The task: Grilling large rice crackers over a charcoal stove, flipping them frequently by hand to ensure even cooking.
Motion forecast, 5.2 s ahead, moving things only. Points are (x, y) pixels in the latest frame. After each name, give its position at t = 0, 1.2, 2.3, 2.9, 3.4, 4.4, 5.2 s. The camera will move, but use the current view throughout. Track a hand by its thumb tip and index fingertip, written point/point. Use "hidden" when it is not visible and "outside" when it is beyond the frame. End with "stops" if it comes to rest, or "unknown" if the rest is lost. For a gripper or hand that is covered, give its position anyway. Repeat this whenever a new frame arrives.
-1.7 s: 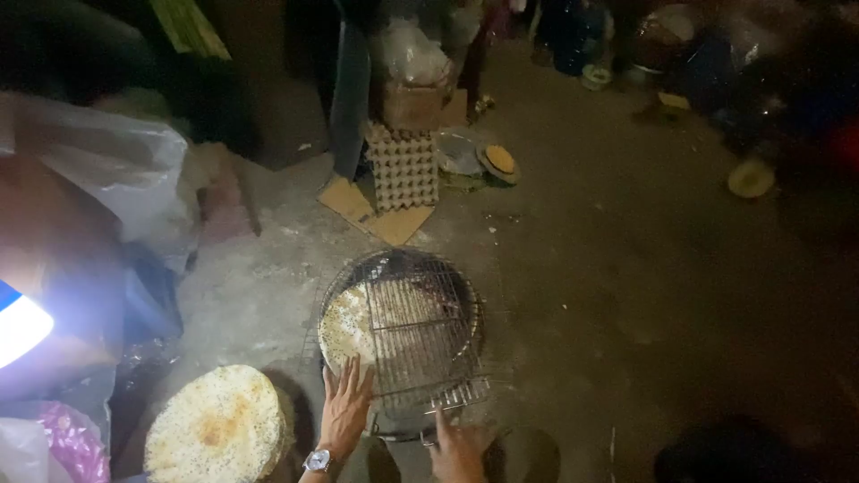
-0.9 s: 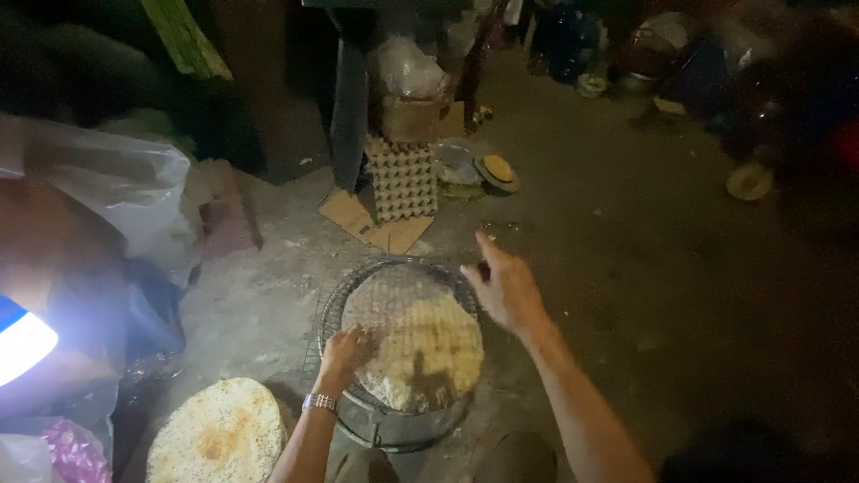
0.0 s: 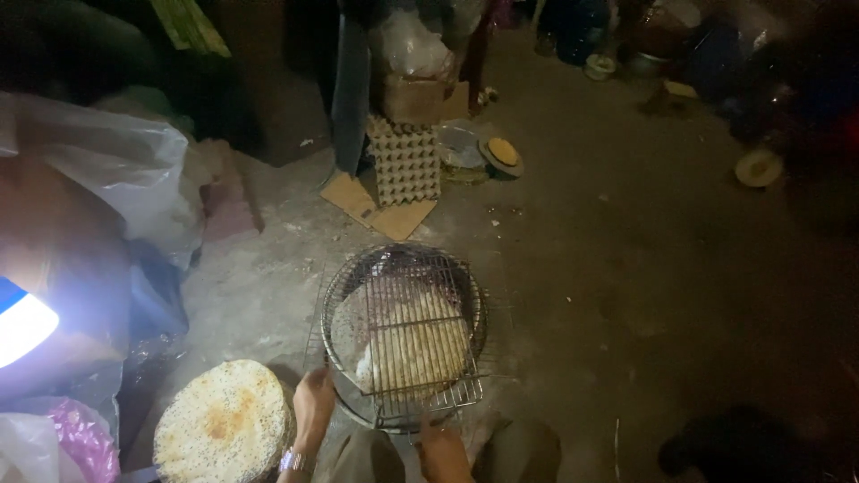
left hand: (331, 377)/(325, 374) (338, 440)/(339, 437) (343, 454)/(345, 447) (349, 449)/(351, 444) (351, 449)/(356, 446) (363, 442)/(364, 434) (358, 442)/(360, 437)

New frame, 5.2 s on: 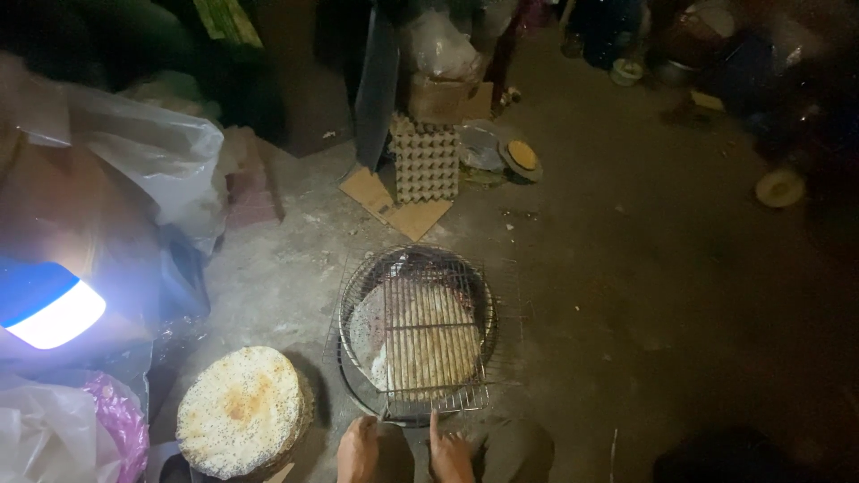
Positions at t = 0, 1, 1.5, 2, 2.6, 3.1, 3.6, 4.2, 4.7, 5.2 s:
large round sesame rice cracker: (415, 339) (415, 339) (401, 337) (396, 322) (396, 328) (403, 330) stops
rectangular wire rack with handle: (431, 331) (430, 326) (415, 313) (426, 307) (419, 305) (429, 325) stops
left hand: (373, 428)/(374, 423) (372, 433)/(372, 423) (426, 406)/(429, 372) (417, 346)/(421, 325) (352, 359)/(359, 362) (354, 369)/(344, 364) (351, 401)/(349, 397) (352, 408)/(352, 401) (360, 414)/(359, 377) (354, 407)/(363, 363)
right hand: (437, 442)/(435, 408) (423, 438)/(435, 400) (427, 413)/(438, 371) (451, 337)/(466, 295) (451, 322)/(462, 279) (431, 443)/(438, 398) (440, 437)/(437, 403) (432, 438)/(435, 405) (441, 441)/(435, 404) (439, 443)/(435, 406)

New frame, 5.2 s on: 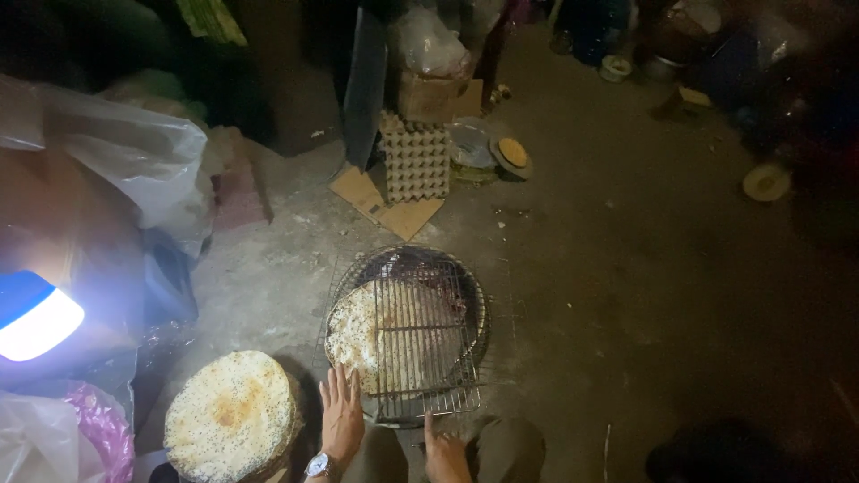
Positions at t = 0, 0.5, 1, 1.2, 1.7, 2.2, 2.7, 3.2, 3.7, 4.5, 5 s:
large round sesame rice cracker: (395, 338) (395, 338) (395, 338) (395, 338) (395, 338) (395, 338) (395, 338) (395, 338) (394, 343) (431, 333) (393, 327)
rectangular wire rack with handle: (421, 334) (421, 335) (419, 335) (420, 334) (419, 336) (419, 335) (420, 337) (420, 336) (422, 335) (448, 254) (421, 314)
left hand: (346, 413)/(354, 369) (344, 411)/(350, 367) (342, 410)/(350, 364) (345, 408)/(350, 363) (344, 405)/(350, 363) (343, 404)/(351, 362) (348, 397)/(352, 358) (350, 393)/(353, 357) (357, 389)/(355, 358) (379, 330)/(381, 333) (332, 332)/(334, 333)
right hand: (433, 447)/(428, 409) (430, 445)/(428, 411) (430, 446)/(427, 411) (430, 446)/(428, 409) (431, 445)/(427, 411) (433, 447)/(429, 410) (432, 446)/(430, 411) (432, 447)/(429, 412) (434, 446)/(433, 408) (493, 264)/(500, 233) (451, 429)/(444, 390)

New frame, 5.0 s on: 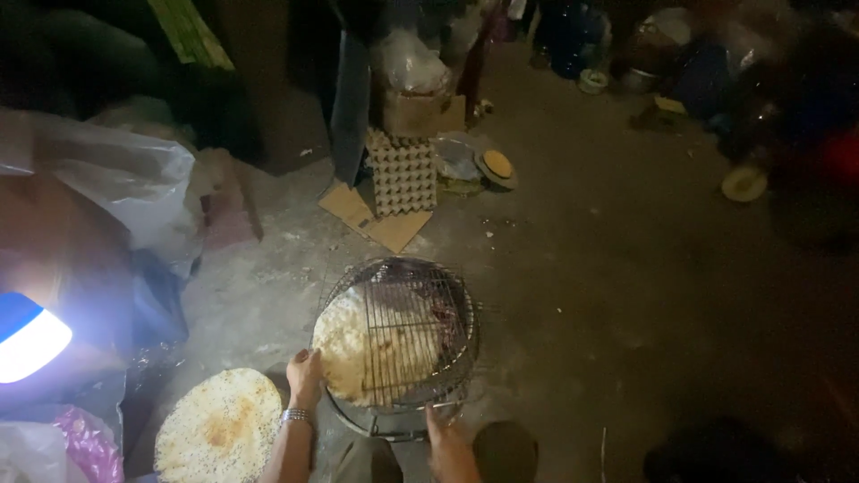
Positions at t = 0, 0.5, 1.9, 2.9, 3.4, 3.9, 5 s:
rectangular wire rack with handle: (405, 330) (410, 342) stops
left hand: (316, 351)/(319, 352) (321, 380)/(311, 375) (357, 427)/(349, 388) (370, 431)/(348, 390) stops
right hand: (437, 447)/(429, 407) (420, 446)/(417, 430) (422, 447)/(420, 413) (424, 455)/(418, 418) (416, 461)/(420, 424) stops

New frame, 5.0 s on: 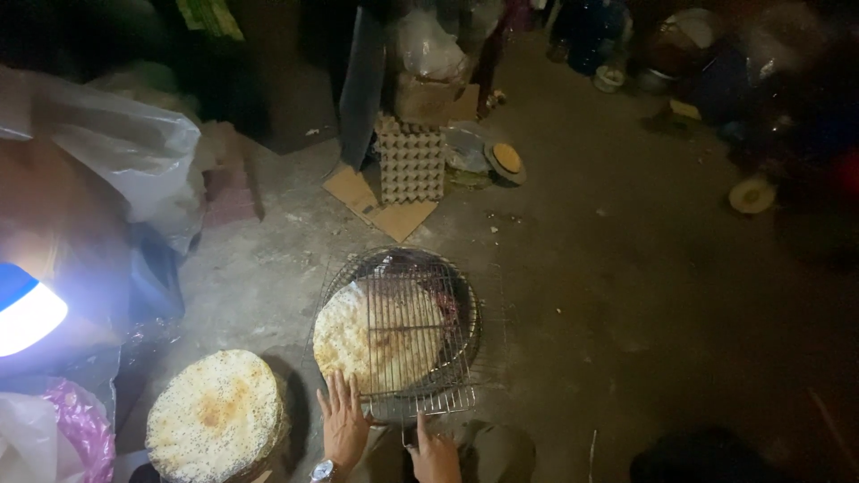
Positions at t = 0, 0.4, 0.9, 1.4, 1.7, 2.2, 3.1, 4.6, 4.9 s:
large round sesame rice cracker: (378, 335) (372, 330) (407, 300) (384, 326) (391, 327) (393, 335) stops
rectangular wire rack with handle: (415, 334) (403, 313) (440, 265) (404, 305) (410, 318) (416, 327) stops
left hand: (374, 414)/(351, 374) (370, 390)/(375, 365) (374, 322)/(381, 305) (348, 373)/(347, 358) (368, 387)/(357, 357) (340, 387)/(352, 394) (342, 400)/(346, 402) (350, 398)/(352, 355) (361, 397)/(355, 353)
right hand: (412, 449)/(424, 409) (423, 405)/(436, 366) (473, 284)/(486, 248) (438, 349)/(444, 311) (424, 431)/(417, 392) (421, 432)/(417, 399) (415, 436)/(422, 400) (420, 446)/(420, 407) (418, 448)/(420, 409)

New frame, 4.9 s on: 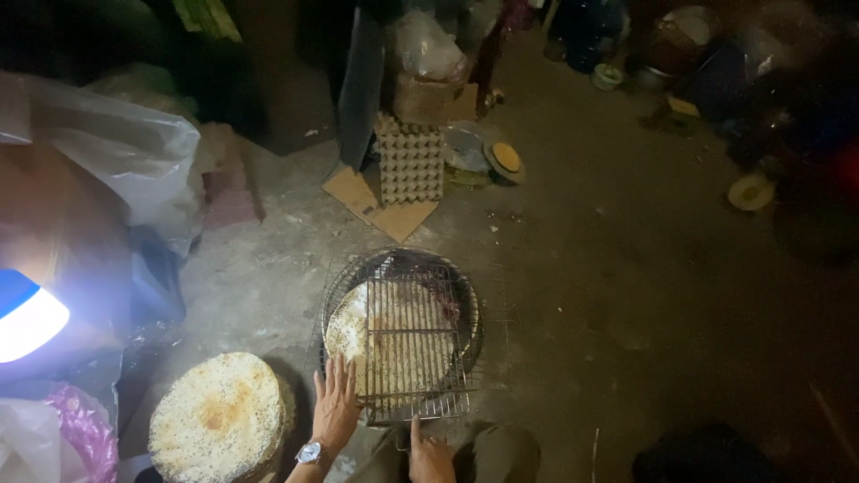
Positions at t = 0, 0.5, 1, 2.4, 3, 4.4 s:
large round sesame rice cracker: (391, 343) (391, 343) (391, 343) (390, 330) (399, 307) (378, 319)
rectangular wire rack with handle: (413, 337) (413, 337) (413, 337) (412, 320) (435, 230) (413, 324)
left hand: (359, 403)/(352, 359) (357, 400)/(352, 359) (354, 400)/(352, 359) (360, 372)/(370, 347) (371, 329)/(374, 323) (321, 361)/(313, 358)
right hand: (417, 454)/(418, 414) (414, 452)/(418, 417) (411, 451)/(418, 417) (433, 424)/(440, 387) (486, 238)/(495, 209) (420, 434)/(425, 400)

